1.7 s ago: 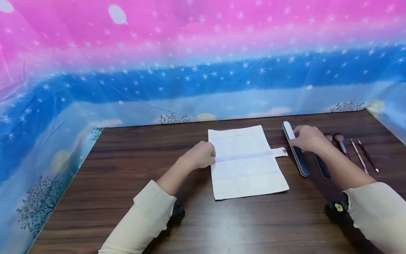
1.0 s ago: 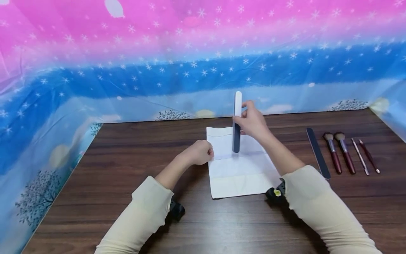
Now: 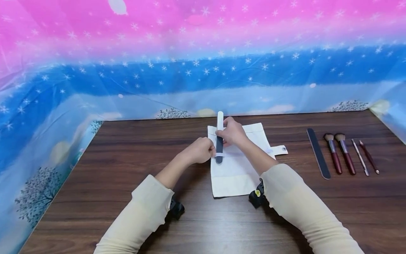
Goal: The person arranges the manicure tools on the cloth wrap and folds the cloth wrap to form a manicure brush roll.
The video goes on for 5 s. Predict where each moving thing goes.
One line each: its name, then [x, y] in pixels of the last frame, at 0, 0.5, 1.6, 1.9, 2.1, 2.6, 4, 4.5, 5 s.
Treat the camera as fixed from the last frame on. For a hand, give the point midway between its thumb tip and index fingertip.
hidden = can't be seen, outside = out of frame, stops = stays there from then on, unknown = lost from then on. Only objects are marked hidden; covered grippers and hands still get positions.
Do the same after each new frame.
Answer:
white and grey nail buffer: [219, 138] [220, 145] [222, 158] [221, 158] [225, 163] stops
black nail file: [318, 153] [318, 153] [318, 153] [318, 153] [318, 153] [318, 153] [286, 130] [249, 128] [238, 127]
left hand: [209, 153] [209, 153] [209, 155] [209, 154] [215, 154] [225, 157] [224, 155] stops
right hand: [216, 129] [215, 132] [217, 146] [218, 146] [220, 139] [290, 122] [274, 119] [242, 116] [233, 117]

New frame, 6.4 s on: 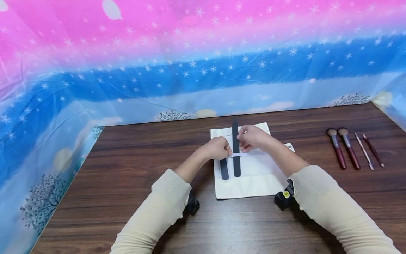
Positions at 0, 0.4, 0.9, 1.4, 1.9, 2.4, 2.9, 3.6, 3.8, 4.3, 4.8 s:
black nail file: [236, 149] [236, 152] [235, 155] [239, 159] stops
red-handled brush: [337, 148] [337, 148] [337, 148] [337, 148] [337, 148] hidden hidden [279, 122] [264, 124] [254, 130] [251, 139]
left hand: [225, 153] [224, 154] [224, 154] [233, 153] [238, 152] [238, 152] [237, 152] [236, 151] [237, 152] stops
right hand: [232, 137] [232, 143] [231, 144] [252, 130] [312, 124] unknown

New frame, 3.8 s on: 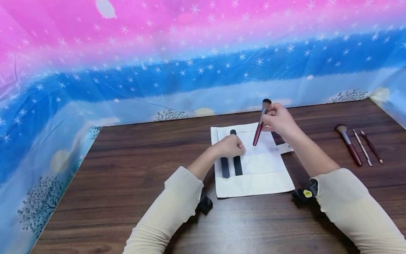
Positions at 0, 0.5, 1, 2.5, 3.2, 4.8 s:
red-handled brush: [261, 122] [252, 128] [249, 137] [250, 153] [255, 162] [255, 162]
red-handled brush: [350, 145] [350, 145] [350, 145] [350, 145] [350, 145] [337, 138]
right hand: [258, 114] [248, 121] [244, 129] [242, 138] [254, 135] [323, 132]

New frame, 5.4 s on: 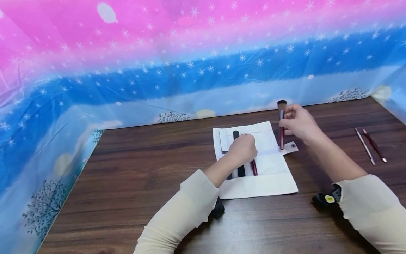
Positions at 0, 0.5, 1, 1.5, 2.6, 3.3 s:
red-handled brush: [282, 124] [265, 126] [262, 134] [260, 141] [263, 153] [264, 158]
right hand: [275, 117] [260, 119] [255, 127] [253, 134] [253, 139] [258, 132]

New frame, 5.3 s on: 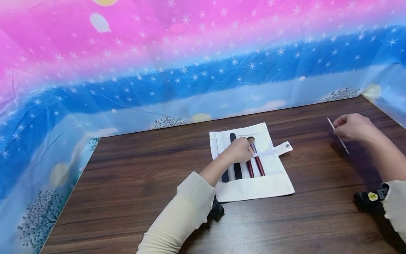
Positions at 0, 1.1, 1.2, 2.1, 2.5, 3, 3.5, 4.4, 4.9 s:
silver metal cuticle pusher: hidden [265, 129] [264, 130] [261, 143] [261, 147] [264, 155] [266, 158] stops

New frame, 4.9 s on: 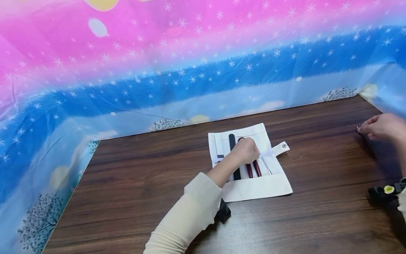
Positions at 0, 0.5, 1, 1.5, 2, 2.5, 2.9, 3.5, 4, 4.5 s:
thin dark red cuticle trimmer: hidden hidden hidden [294, 120] [269, 130] [266, 137] [264, 146] [266, 150] [267, 156] [265, 157]
left hand: [247, 153] [247, 153] [247, 153] [248, 153] [249, 152] [253, 153] [252, 151] [252, 152] [252, 152] [239, 145]

